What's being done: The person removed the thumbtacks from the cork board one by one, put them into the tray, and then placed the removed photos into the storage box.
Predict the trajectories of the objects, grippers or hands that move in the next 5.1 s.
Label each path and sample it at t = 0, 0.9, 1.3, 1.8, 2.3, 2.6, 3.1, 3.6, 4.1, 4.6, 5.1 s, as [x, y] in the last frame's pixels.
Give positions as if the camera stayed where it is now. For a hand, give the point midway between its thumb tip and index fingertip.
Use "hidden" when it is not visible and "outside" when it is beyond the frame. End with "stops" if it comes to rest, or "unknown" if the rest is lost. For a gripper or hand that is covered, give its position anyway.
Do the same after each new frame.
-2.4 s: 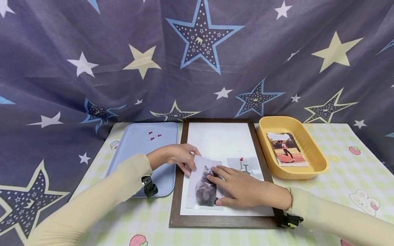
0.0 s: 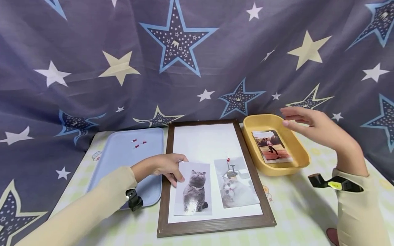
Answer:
gray cat photo: [194, 189] [194, 188] [196, 182] [197, 172] [208, 158] [216, 150] [238, 133] [257, 117] [266, 111] [269, 127] [264, 136]
left hand: [183, 172] [183, 173] [182, 166] [184, 155] [190, 141] [198, 135] [220, 122] [237, 106] [244, 104] [252, 118] [250, 126]
right hand: [275, 120] [289, 130] [289, 132] [289, 134] stops

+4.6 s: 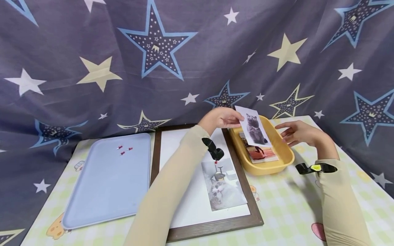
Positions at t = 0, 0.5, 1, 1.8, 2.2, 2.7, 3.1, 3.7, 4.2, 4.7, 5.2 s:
gray cat photo: [253, 127] [251, 136] [253, 142] [260, 145] stops
left hand: [237, 119] [237, 127] [241, 131] [241, 132] [242, 131] [241, 126] [242, 127] [244, 128] [244, 127] [242, 131] [245, 132]

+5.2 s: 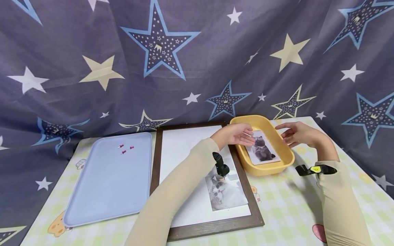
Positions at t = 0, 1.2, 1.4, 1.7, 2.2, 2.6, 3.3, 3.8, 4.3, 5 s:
left hand: [247, 132] [219, 137] [212, 142] [208, 150] [203, 162] [203, 167] [205, 164] [208, 159] [210, 160] [211, 162]
right hand: [272, 135] [273, 136] [273, 135] [272, 133] [266, 122] [248, 120] [215, 169] [213, 186] stops

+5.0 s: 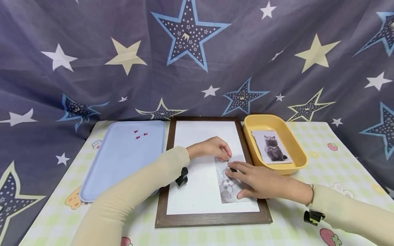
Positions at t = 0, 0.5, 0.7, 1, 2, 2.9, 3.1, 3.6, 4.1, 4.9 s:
red thumbtack: [229, 156] [229, 157] [229, 156] [229, 157] [229, 157] [229, 157] [229, 156] [229, 156] [230, 155] [216, 142]
left hand: [223, 157] [223, 158] [223, 158] [223, 159] [223, 158] [223, 158] [224, 157] [224, 157] [224, 156] [210, 143]

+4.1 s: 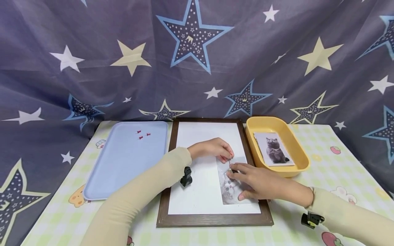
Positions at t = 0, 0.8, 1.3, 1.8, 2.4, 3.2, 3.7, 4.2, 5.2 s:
red thumbtack: [231, 156] [218, 143] [193, 129] [169, 129] [151, 140] [151, 141] [153, 142] stops
left hand: [226, 157] [213, 143] [188, 129] [165, 128] [148, 138] [147, 141] [149, 141] [168, 131] [211, 152]

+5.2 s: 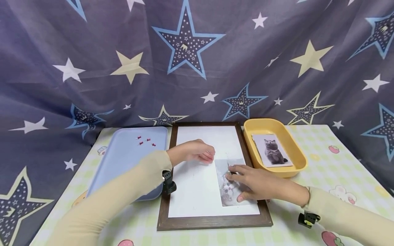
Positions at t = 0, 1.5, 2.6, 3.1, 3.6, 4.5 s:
white cat photo: [236, 182] [236, 182] [237, 181] [229, 169] [228, 147] [244, 129]
left hand: [209, 154] [216, 173] [216, 175] [211, 162] [210, 140] [225, 124]
right hand: [226, 186] [226, 185] [240, 160] [279, 133] [288, 138] [289, 141]

